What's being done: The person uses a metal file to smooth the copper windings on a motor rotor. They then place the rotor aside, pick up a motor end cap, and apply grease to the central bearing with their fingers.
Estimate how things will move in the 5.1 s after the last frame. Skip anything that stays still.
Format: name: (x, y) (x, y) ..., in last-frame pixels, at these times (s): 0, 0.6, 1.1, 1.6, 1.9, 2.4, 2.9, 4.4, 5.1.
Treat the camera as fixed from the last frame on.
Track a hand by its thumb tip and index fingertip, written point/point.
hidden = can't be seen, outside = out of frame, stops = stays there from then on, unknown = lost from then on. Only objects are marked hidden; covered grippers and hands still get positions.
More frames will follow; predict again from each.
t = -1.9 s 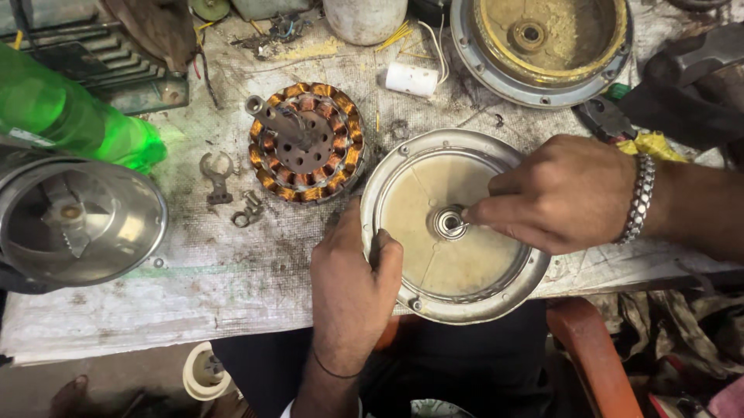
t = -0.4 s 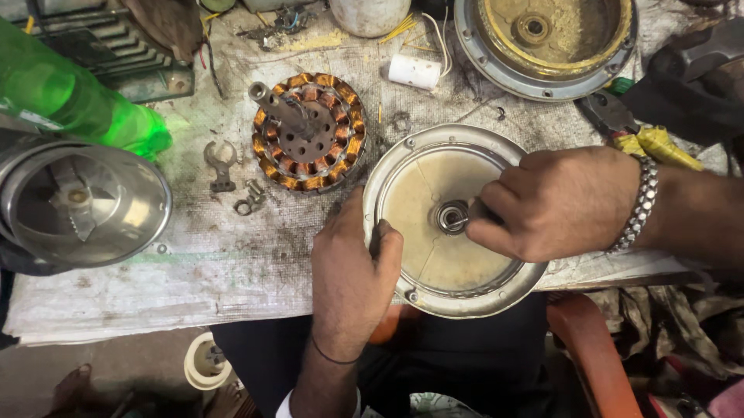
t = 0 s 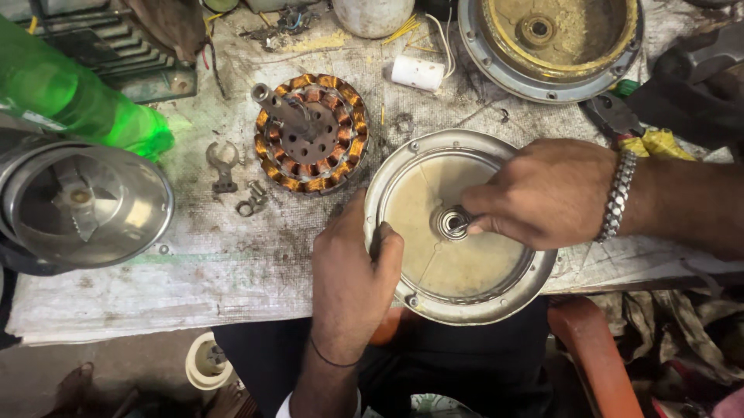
round silver motor end cap: (460, 226) (463, 227) (467, 230) (464, 239) (468, 243) (471, 247) (478, 249) (436, 219) (475, 237)
small amber-handled screwdriver: (471, 217) (458, 232) (501, 152) (540, 200) (441, 217) (499, 162) (613, 134) (599, 159) (599, 159)
small metal bearing shield ring: (453, 224) (439, 237) (425, 213) (425, 213) (424, 212) hidden hidden (557, 111) (557, 111)
left hand: (389, 229)/(382, 195) (389, 224)/(383, 194) (393, 229)/(390, 196) (387, 220)/(391, 193) (374, 224)/(390, 195) (375, 222)/(384, 178) (373, 218)/(381, 176) (320, 202)/(332, 163) (372, 211)/(355, 166)
right hand: (479, 231)/(478, 213) (454, 239)/(469, 221) (483, 149)/(493, 143) (508, 204)/(521, 177) (435, 235)/(431, 195) (493, 149)/(506, 132) (607, 152)/(626, 107) outside (654, 265)/(679, 252)

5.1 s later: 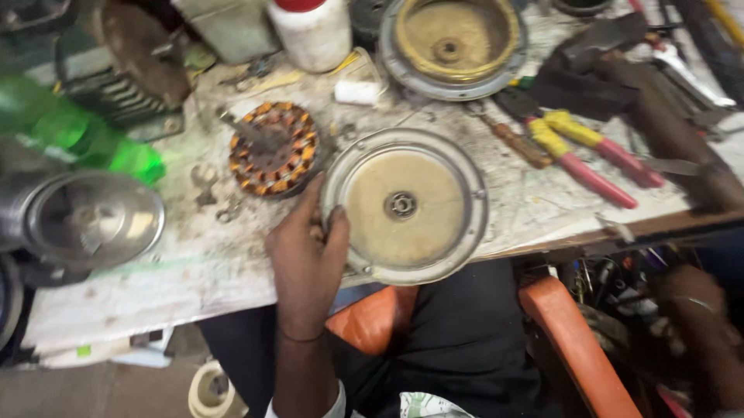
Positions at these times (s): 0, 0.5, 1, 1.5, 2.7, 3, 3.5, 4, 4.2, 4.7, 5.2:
round silver motor end cap: (405, 206) (383, 210) stops
yellow and blue grease tube: hidden (677, 310) (325, 122) (344, 188) (354, 191) (345, 192) (340, 200) (342, 202) (330, 198) (314, 208) (340, 208)
small white tube cap: hidden hidden outside hidden (469, 123) (463, 133) (444, 144) (453, 146) (465, 130) (506, 135) hidden
left hand: (340, 214)/(321, 177) (364, 217)/(346, 189) (392, 156)/(370, 117) (367, 218)/(367, 210) (366, 201)/(371, 224) (357, 204)/(365, 220) (343, 230)/(329, 144) (375, 238)/(348, 158) (365, 233)/(333, 158) (346, 235)/(322, 175) (378, 231)/(336, 198)
right hand: (629, 246)/(651, 232) (580, 214)/(609, 143) (416, 232)/(410, 169) (481, 94)/(455, 68) (480, 128)/(456, 111) (465, 150)/(466, 122) (451, 159)/(446, 131) (456, 163)/(453, 128) (465, 148)/(463, 103) (512, 140)/(495, 103) (438, 179)/(414, 146)

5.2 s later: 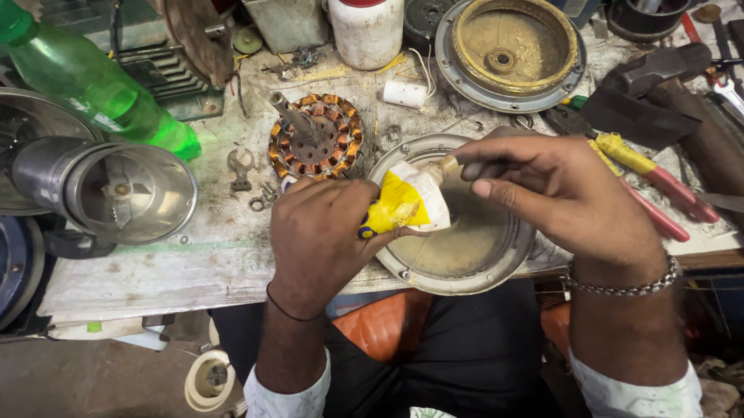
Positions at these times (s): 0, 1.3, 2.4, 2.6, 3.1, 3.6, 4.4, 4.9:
round silver motor end cap: (451, 215) (451, 215) (451, 215) (451, 215) (451, 215) (449, 208) (448, 197) (458, 191)
yellow and blue grease tube: (384, 209) (382, 207) (317, 210) (289, 226) (258, 238) stops
left hand: (410, 236)/(373, 198) (409, 221)/(381, 197) (316, 239)/(312, 219) (272, 242)/(292, 221) (378, 296)/(375, 227) (395, 282)/(389, 253) (439, 271)/(372, 197) (467, 283)/(452, 258)
right hand: (481, 190)/(459, 154) (469, 199)/(443, 158) (494, 221)/(443, 196) (489, 208)/(451, 167) (485, 240)/(441, 195) (474, 251)/(440, 199) (516, 253)/(483, 193) (493, 230)/(456, 179)

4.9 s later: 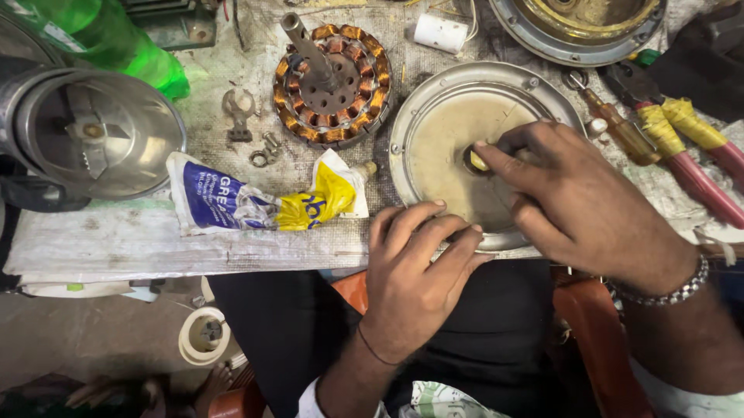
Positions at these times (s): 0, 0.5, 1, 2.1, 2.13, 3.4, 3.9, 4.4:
left hand: (489, 259)/(476, 233) (484, 266)/(467, 236) (488, 273)/(456, 240) (481, 266)/(474, 248) (481, 267)/(474, 248) (479, 271)/(452, 243) (478, 276)/(464, 239) (485, 269)/(459, 239)
right hand: (522, 204)/(486, 143) (478, 245)/(489, 152) (498, 215)/(474, 151) (513, 209)/(484, 146) (510, 211)/(480, 148) (538, 266)/(492, 151) (525, 274)/(502, 149) (495, 287)/(479, 149)

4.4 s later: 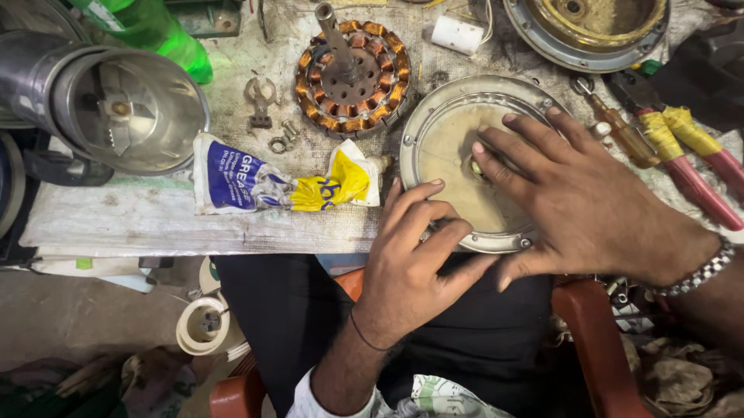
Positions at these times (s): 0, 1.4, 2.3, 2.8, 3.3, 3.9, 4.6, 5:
left hand: (489, 263)/(465, 233) (484, 262)/(461, 233) (491, 260)/(457, 215) (489, 270)/(459, 231) stops
right hand: (498, 282)/(487, 149) (549, 269)/(502, 153) (542, 277)/(533, 179) (520, 285)/(478, 165) (536, 294)/(491, 159) (522, 311)/(479, 175) (565, 304)/(497, 188) (520, 288)/(502, 159)

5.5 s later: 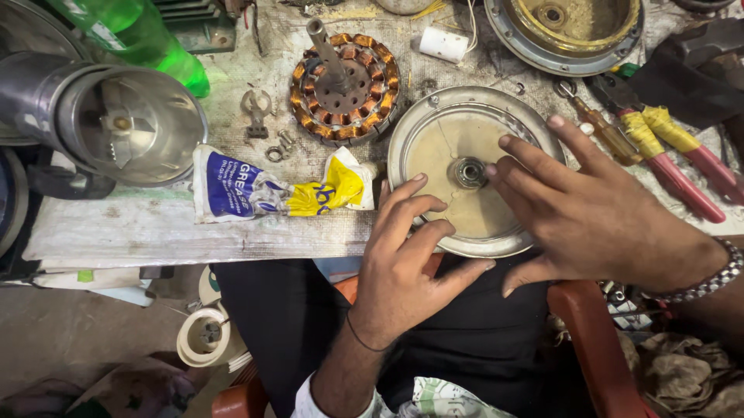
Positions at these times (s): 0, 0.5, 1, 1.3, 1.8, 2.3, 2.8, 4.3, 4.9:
yellow and blue grease tube: (285, 190) (285, 190) (285, 190) (285, 190) (285, 190) (285, 190) (285, 190) (342, 159) (375, 177)
left hand: (485, 266)/(450, 233) (484, 266)/(448, 234) (485, 267)/(448, 232) (484, 266)/(448, 234) (481, 265)/(447, 234) (480, 264)/(447, 235) (461, 256)/(432, 217) (424, 180)/(380, 125) (438, 185)/(429, 136)
right hand: (512, 285)/(509, 174) (505, 293)/(500, 167) (497, 297)/(497, 171) (499, 309)/(493, 182) (510, 301)/(464, 185) (517, 290)/(498, 170) (560, 209)/(530, 125) (515, 141)/(485, 116) (579, 139)/(510, 121)

